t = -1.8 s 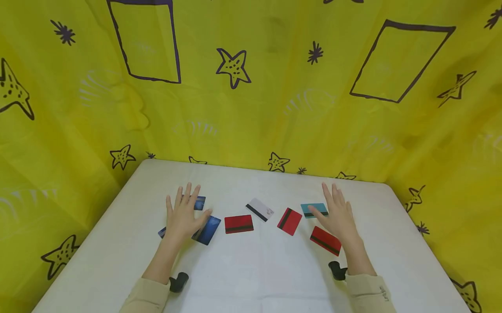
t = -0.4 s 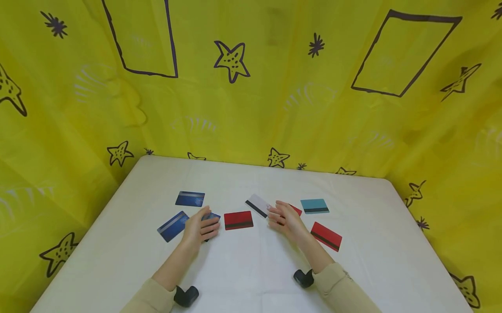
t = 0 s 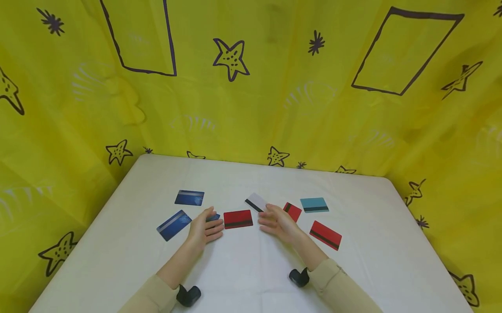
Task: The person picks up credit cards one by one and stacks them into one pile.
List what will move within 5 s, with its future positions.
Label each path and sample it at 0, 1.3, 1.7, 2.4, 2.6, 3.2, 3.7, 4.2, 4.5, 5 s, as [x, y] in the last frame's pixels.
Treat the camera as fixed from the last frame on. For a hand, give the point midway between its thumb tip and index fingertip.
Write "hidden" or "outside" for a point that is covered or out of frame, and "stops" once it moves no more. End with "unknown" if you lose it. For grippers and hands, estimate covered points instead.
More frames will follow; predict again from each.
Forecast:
left hand: [218, 211] [219, 213] [218, 214] [220, 211] [220, 210] [221, 211] [223, 213] [231, 218] [234, 218] [235, 220]
right hand: [270, 207] [263, 209] [264, 208] [264, 207] [265, 207] [264, 208] [263, 210] [261, 214] [261, 214] [264, 219]

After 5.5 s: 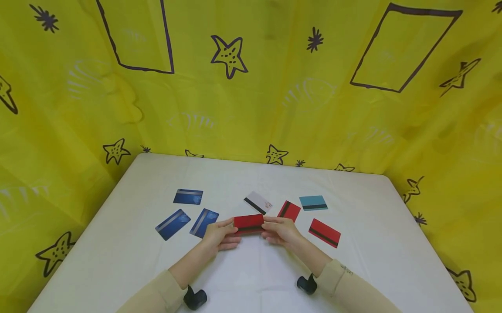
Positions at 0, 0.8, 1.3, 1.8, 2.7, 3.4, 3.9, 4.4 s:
red card with black stripe: [249, 223] [253, 231] stops

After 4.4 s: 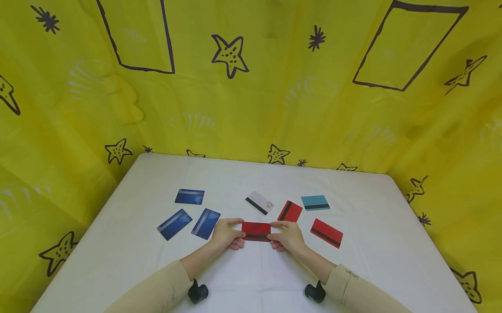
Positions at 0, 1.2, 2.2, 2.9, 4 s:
left hand: [248, 228] [242, 197] [247, 183] stops
right hand: [272, 230] [281, 210] [290, 206] stops

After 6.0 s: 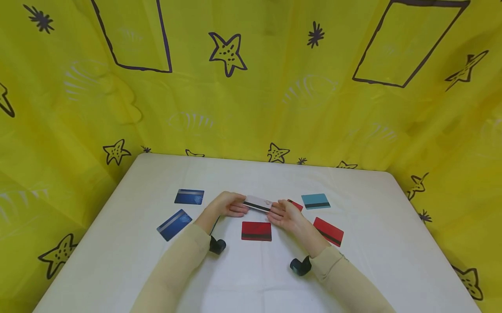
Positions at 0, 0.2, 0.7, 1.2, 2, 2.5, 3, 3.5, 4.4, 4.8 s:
white card with black stripe: [258, 203] [259, 205] [260, 206] [259, 213] [257, 226] stops
left hand: [250, 200] [252, 202] [251, 204] [250, 213] [247, 226] stops
right hand: [280, 203] [279, 203] [276, 206] [276, 213] [274, 227] [272, 229] stops

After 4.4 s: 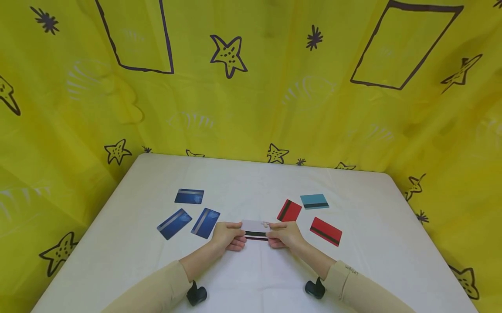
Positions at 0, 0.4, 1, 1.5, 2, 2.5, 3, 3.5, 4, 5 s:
left hand: [247, 229] [247, 229] [248, 230] [248, 229] [247, 229] [247, 229] [246, 228] [253, 214] [272, 199] [282, 196]
right hand: [270, 230] [271, 231] [271, 231] [271, 231] [271, 232] [272, 232] [275, 228] [298, 210] [312, 208] [313, 209]

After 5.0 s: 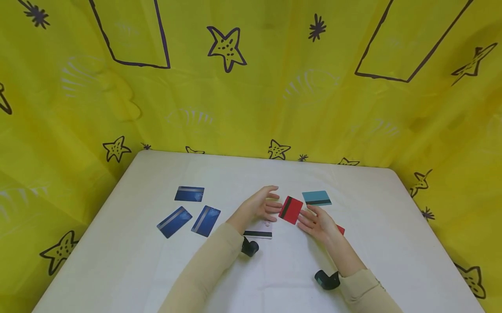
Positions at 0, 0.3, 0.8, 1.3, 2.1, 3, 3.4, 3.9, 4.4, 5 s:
red card with black stripe: [291, 210] [290, 209] [291, 210] [291, 208] [290, 208] [284, 205] [279, 198] [278, 198] [276, 205] [271, 213]
left hand: [283, 193] [283, 195] [283, 195] [281, 193] [284, 202] [280, 203] [275, 198] [273, 199] [267, 198] [261, 209]
right hand: [315, 207] [314, 207] [314, 205] [314, 204] [309, 205] [300, 205] [295, 206] [292, 207] [295, 209] [291, 214]

